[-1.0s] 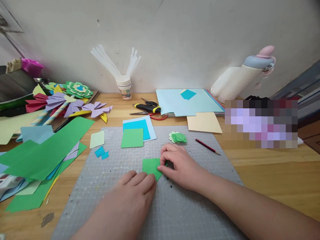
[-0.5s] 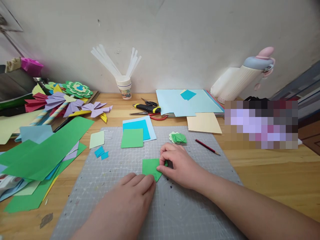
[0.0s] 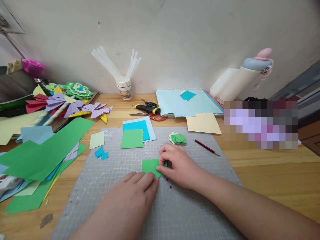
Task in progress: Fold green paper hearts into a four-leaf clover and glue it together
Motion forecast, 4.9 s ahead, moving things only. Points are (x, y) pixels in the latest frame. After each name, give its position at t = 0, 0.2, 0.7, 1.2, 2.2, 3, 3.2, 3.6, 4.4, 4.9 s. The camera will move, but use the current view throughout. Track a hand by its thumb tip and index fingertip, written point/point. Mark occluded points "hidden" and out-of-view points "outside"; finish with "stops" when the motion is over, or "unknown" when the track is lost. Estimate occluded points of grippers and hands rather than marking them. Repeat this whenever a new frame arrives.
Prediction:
left hand: (141, 210)/(160, 188) (144, 208)/(161, 188) (143, 208)/(160, 190) (145, 206)/(160, 191) (147, 203)/(161, 187) (147, 204)/(162, 188) (144, 203)/(161, 184) (143, 199)/(159, 179) (143, 197)/(159, 179) (144, 205)/(162, 187)
right hand: (159, 169)/(163, 170) (159, 168)/(163, 169) (158, 168)/(163, 169) (159, 168)/(163, 170) (166, 184)/(164, 187) (166, 192)/(160, 181) (168, 196)/(158, 178) (166, 198)/(158, 180) (162, 204)/(165, 210) (163, 176)/(158, 176)

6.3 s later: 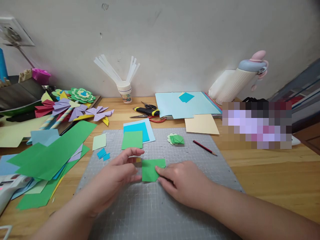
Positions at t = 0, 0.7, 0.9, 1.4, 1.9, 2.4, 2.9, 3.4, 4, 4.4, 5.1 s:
left hand: (136, 168)/(143, 154) (130, 185)/(157, 177) (136, 181)/(157, 181) (150, 178)/(155, 182) (147, 182)/(149, 185) (151, 171)/(147, 173) (151, 170)/(147, 172) (148, 169)/(145, 172) (149, 169)/(145, 172) (148, 169)/(145, 171) (136, 169)/(141, 170)
right hand: (162, 178)/(159, 176) (161, 177)/(160, 178) (164, 178)/(163, 180) (163, 181)/(161, 183) (164, 183)/(160, 185) (166, 185)/(160, 186) (165, 187)/(157, 184) (165, 192)/(157, 185) (163, 193)/(153, 182) (163, 197)/(154, 179) (163, 198)/(155, 179)

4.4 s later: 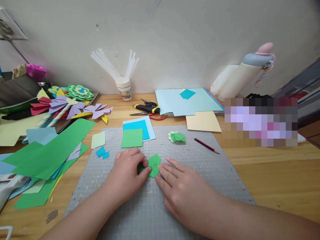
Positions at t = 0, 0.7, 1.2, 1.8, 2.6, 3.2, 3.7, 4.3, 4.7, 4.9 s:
folded green paper: (153, 165) (151, 166) (155, 169) (156, 171) (153, 163) (160, 174) (161, 179) (157, 173) (155, 168) (152, 166)
left hand: (149, 168)/(145, 170) (136, 168)/(141, 169) (153, 167)/(150, 170) (155, 171)/(151, 175) (159, 164)/(152, 153) (160, 171)/(155, 175) (163, 178)/(156, 184) (158, 169)/(148, 177) (156, 165)/(147, 172) (156, 167)/(153, 170)
right hand: (164, 196)/(155, 178) (164, 198)/(155, 178) (166, 172)/(160, 177) (165, 167)/(164, 170) (157, 167)/(165, 177) (160, 167)/(168, 171) (163, 171)/(169, 179) (162, 168)/(169, 174) (163, 165)/(169, 173) (162, 169)/(164, 171)

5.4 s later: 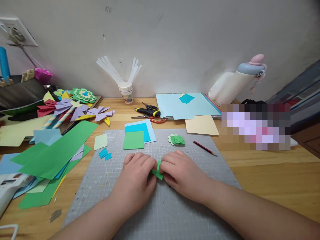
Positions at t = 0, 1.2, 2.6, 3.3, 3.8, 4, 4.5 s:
left hand: (149, 174)/(154, 175) (151, 170)/(149, 177) (152, 168)/(157, 168) (150, 166)/(154, 169) stops
right hand: (165, 172)/(165, 175) (161, 168)/(166, 170) (162, 166)/(165, 170) (160, 184)/(156, 181) (159, 188)/(153, 182) (162, 185)/(156, 176) (170, 177)/(173, 187)

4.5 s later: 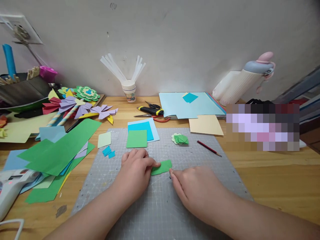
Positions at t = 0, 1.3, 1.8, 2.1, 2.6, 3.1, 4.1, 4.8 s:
folded green paper: (161, 168) (164, 173) (162, 169) (162, 172) (162, 171) (162, 170) (165, 180) (160, 167)
left hand: (153, 164)/(159, 168) (167, 165)/(165, 173) (170, 169)/(168, 172) (170, 173)/(177, 178) (170, 171)/(173, 176) (170, 171)/(168, 172) (171, 182)/(172, 187) (167, 164)/(163, 171)
right hand: (174, 176)/(177, 186) (168, 165)/(170, 173) (166, 164)/(171, 173) (167, 167)/(168, 174) (166, 164)/(169, 173) (166, 165)/(170, 174) (168, 169)/(176, 181) (164, 169)/(170, 177)

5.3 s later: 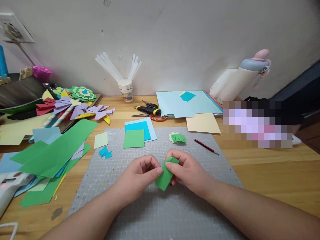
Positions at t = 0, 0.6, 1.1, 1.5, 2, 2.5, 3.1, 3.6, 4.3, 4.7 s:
folded green paper: (166, 173) (166, 167) (164, 168) (167, 174) (169, 170) (168, 163) (164, 168) (163, 169) stops
left hand: (166, 168)/(159, 174) (163, 165)/(158, 173) (157, 167)/(155, 173) (153, 171)/(157, 180) (155, 171)/(159, 173) (166, 172)/(160, 173) (161, 163)/(156, 168) stops
right hand: (164, 164)/(170, 169) (162, 163)/(164, 168) (161, 168)/(165, 172) (170, 165)/(170, 163) (166, 169)/(170, 172) (164, 156)/(169, 164) (162, 165)/(165, 169) (162, 163)/(164, 167) (162, 162)/(164, 168) (162, 162)/(165, 170)

